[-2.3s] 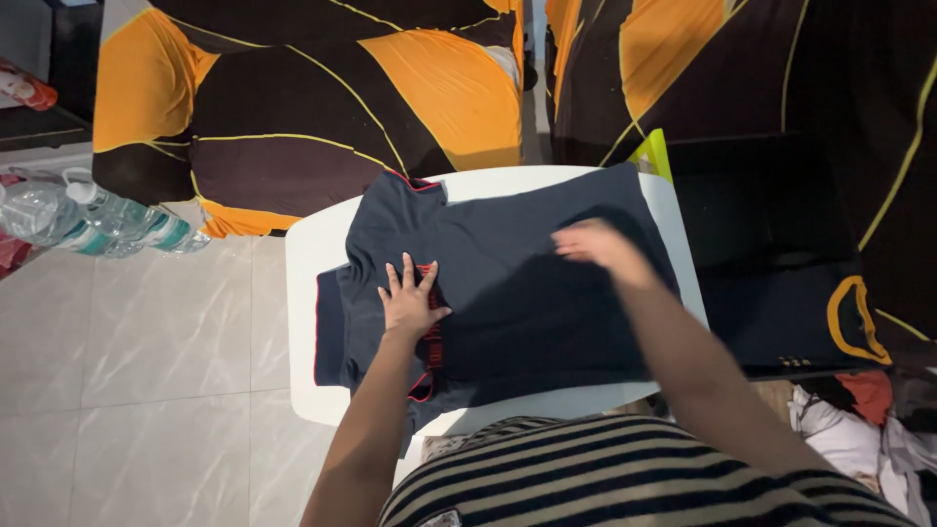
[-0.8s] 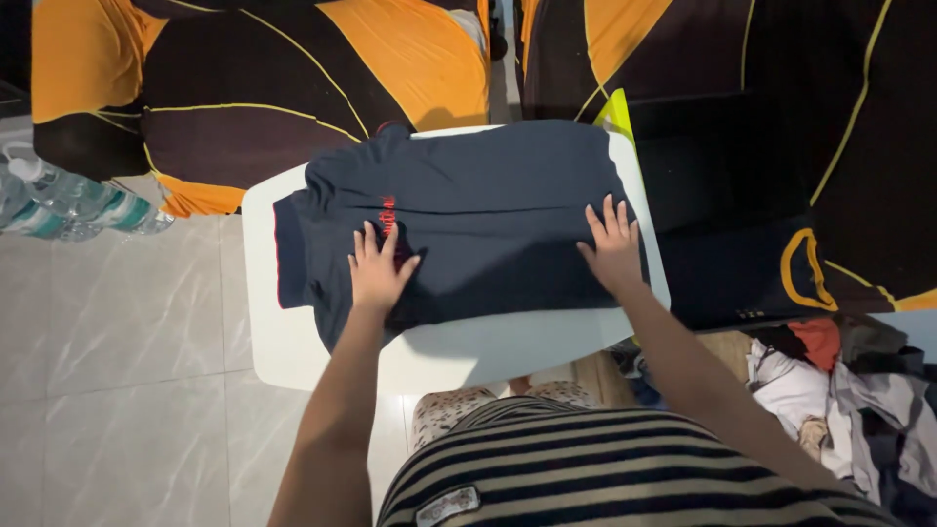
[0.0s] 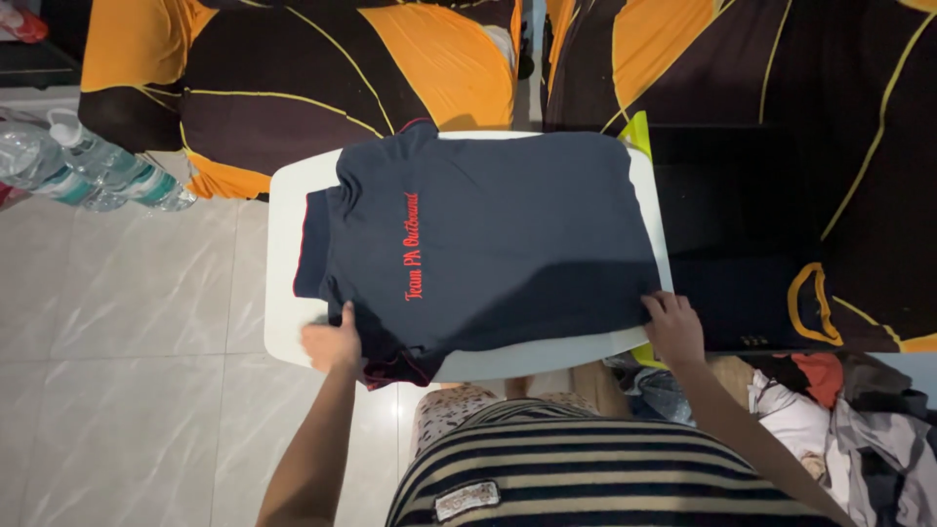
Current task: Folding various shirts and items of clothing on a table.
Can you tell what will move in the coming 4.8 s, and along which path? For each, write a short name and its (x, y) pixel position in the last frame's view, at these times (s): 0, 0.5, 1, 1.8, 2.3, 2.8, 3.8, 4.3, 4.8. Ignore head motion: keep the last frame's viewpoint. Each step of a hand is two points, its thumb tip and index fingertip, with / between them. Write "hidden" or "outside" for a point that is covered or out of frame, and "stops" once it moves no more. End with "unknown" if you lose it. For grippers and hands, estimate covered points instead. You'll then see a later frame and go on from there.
navy polo shirt with red trim: (483, 246) (465, 218) (472, 236) (477, 244) (483, 174) (492, 246) (472, 245) (480, 251) (483, 237)
left hand: (348, 308)/(318, 328) (302, 248)/(305, 248) (346, 321)/(330, 341) (344, 310)/(344, 319) (301, 217)/(322, 230) (346, 267)/(368, 267) (339, 336)/(337, 339) (310, 369)/(305, 376) (303, 242)/(313, 249)
right hand: (651, 323)/(646, 299) (633, 241)/(630, 238) (595, 308)/(594, 284) (632, 301)/(638, 291) (682, 223)/(696, 213) (646, 319)/(641, 301) (653, 324)/(655, 304) (662, 342)/(661, 328) (671, 253)/(665, 248)

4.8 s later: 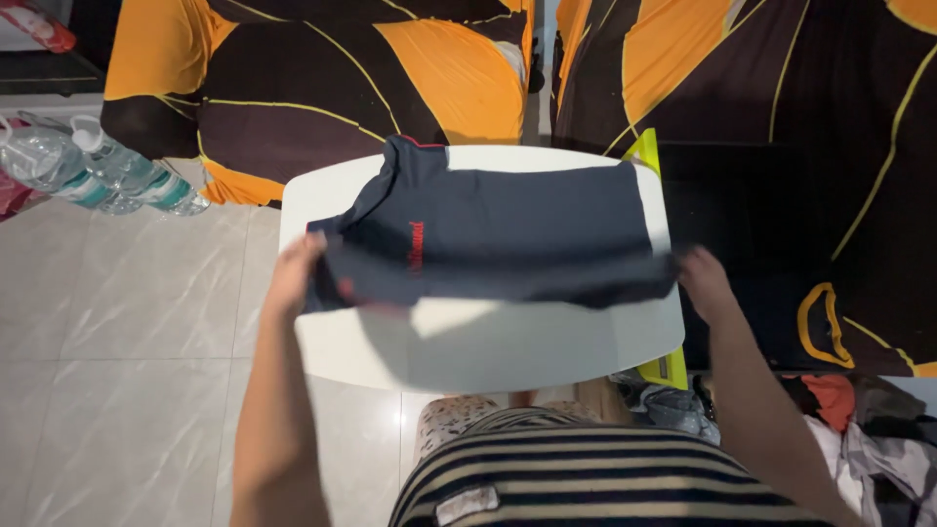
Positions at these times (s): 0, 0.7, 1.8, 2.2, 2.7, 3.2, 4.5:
navy polo shirt with red trim: (490, 242) (485, 234) (486, 207) (484, 275) (487, 277) (485, 266) (509, 271)
left hand: (313, 244)/(322, 251) (323, 275)/(314, 275) (294, 214)/(299, 225) (327, 320)/(318, 321) (339, 349)/(321, 341) (457, 308)/(422, 254) (401, 268)/(403, 243)
right hand: (677, 258)/(672, 254) (652, 267)/(664, 247) (686, 209)/(697, 194) (665, 314)/(669, 312) (667, 323)/(667, 320) (651, 263)/(667, 254) (444, 271)/(455, 251)

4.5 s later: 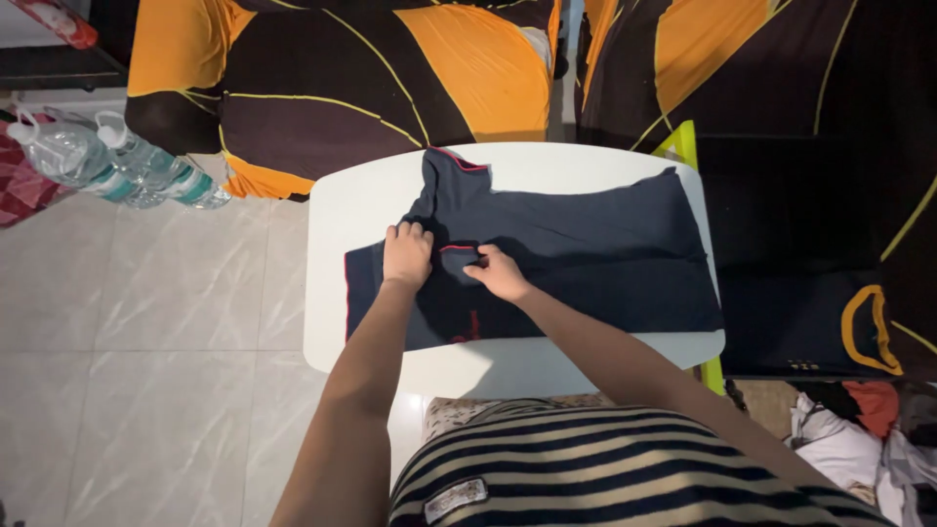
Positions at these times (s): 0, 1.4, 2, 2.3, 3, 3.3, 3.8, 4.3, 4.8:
left hand: (426, 263)/(427, 238) (392, 224)/(386, 226) (403, 221)/(392, 222) (402, 212)/(381, 211) (468, 270)/(448, 242) (403, 221)/(368, 204) (389, 206)/(378, 204) (387, 265)/(384, 259) (400, 303)/(390, 295)
right hand: (468, 267)/(479, 246) (679, 236)/(677, 232) (666, 195)/(668, 168) (672, 193)/(680, 178) (632, 224)/(646, 190) (629, 190)/(614, 163) (655, 218)/(653, 200) (700, 252)/(698, 239) (729, 282)/(727, 271)

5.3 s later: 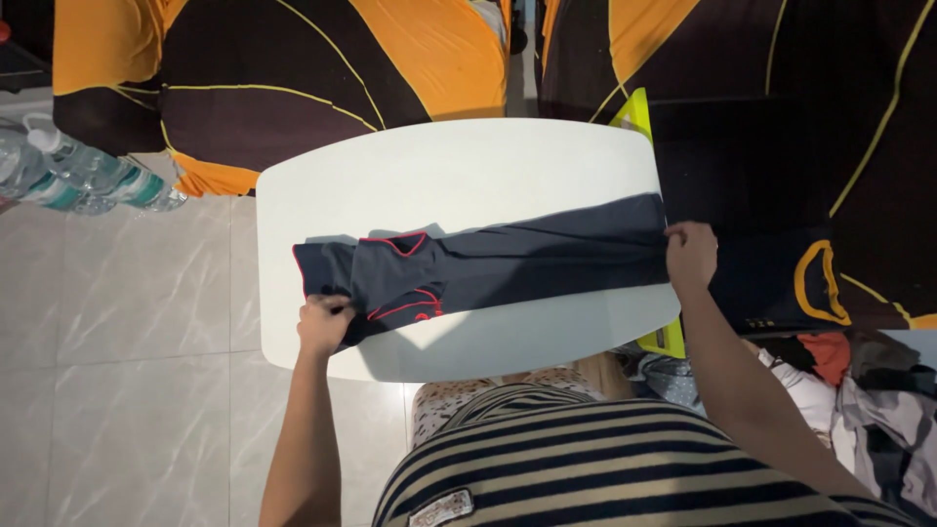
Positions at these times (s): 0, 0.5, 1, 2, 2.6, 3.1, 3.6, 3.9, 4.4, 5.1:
left hand: (349, 310)/(348, 301) (357, 297)/(347, 297) (323, 265)/(314, 277) (377, 271)/(342, 269) (371, 284)/(355, 286) (340, 270)/(330, 277) (359, 272)/(340, 275) (354, 283)/(332, 273) (444, 303)/(434, 275) (375, 279)/(347, 270)
right hand: (673, 237)/(666, 237) (629, 215)/(642, 213) (661, 159)/(665, 157) (519, 252)/(519, 246) (461, 266)/(466, 263) (627, 214)/(628, 208) (646, 208)/(659, 209) (661, 201)/(667, 202) (662, 212)/(671, 202) (461, 269)/(459, 251)

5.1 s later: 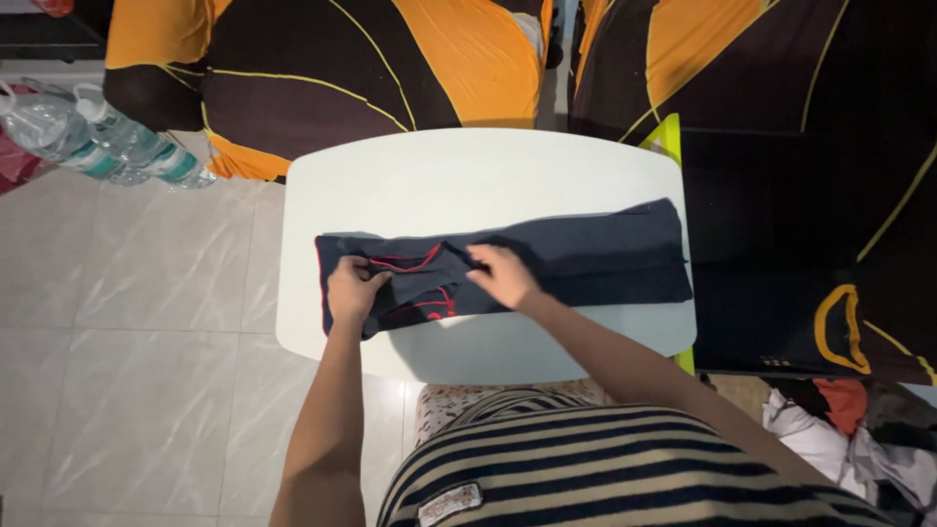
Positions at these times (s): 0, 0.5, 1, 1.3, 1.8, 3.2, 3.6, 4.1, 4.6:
navy polo shirt with red trim: (505, 271) (509, 264) (495, 265) (493, 263) (528, 264) (449, 276) (451, 275) (450, 271) (461, 273)
left hand: (387, 274)/(359, 262) (378, 251)/(368, 253) (445, 292)/(429, 246) (474, 292)/(447, 242) (411, 256)/(389, 228) (385, 235)/(376, 221) (371, 237)/(365, 236) (388, 257)/(360, 271) (455, 268)/(440, 225)
right hand: (472, 270)/(471, 252) (454, 237)/(463, 237) (607, 244)/(625, 212) (630, 243)/(673, 236) (671, 239)/(690, 211) (514, 229)/(511, 219) (523, 226)/(527, 228) (522, 275)/(529, 249) (535, 261)/(550, 246)

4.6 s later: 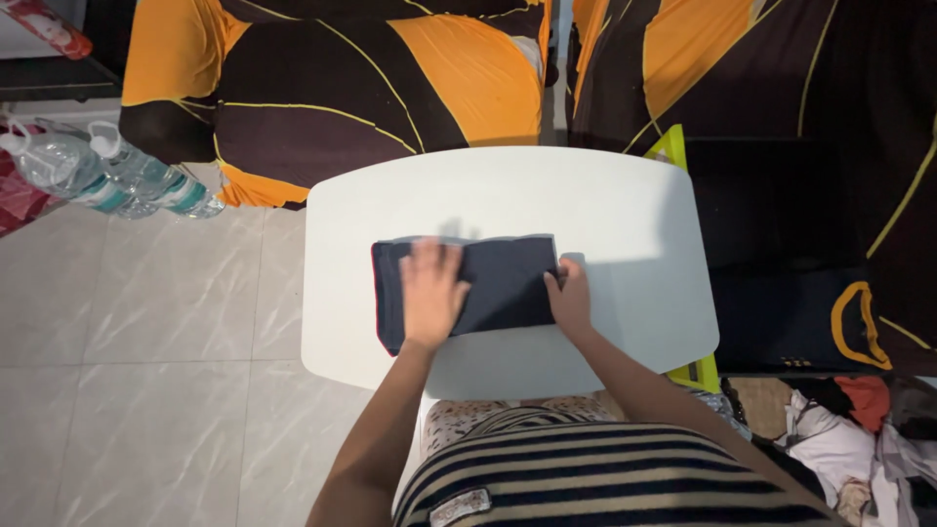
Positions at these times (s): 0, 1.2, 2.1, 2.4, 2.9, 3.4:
navy polo shirt with red trim: (471, 288) (490, 278) (483, 288) stops
left hand: (466, 284)/(451, 243) (361, 278)/(388, 274) (405, 258)/(398, 268) (401, 259)/(375, 261) (459, 284)/(439, 250) (464, 291)/(445, 253)
right hand: (544, 274)/(558, 259) (609, 276)/(586, 278) (535, 302)/(536, 262) (528, 294)/(532, 256) (530, 277)/(542, 245) (527, 289)/(537, 253)

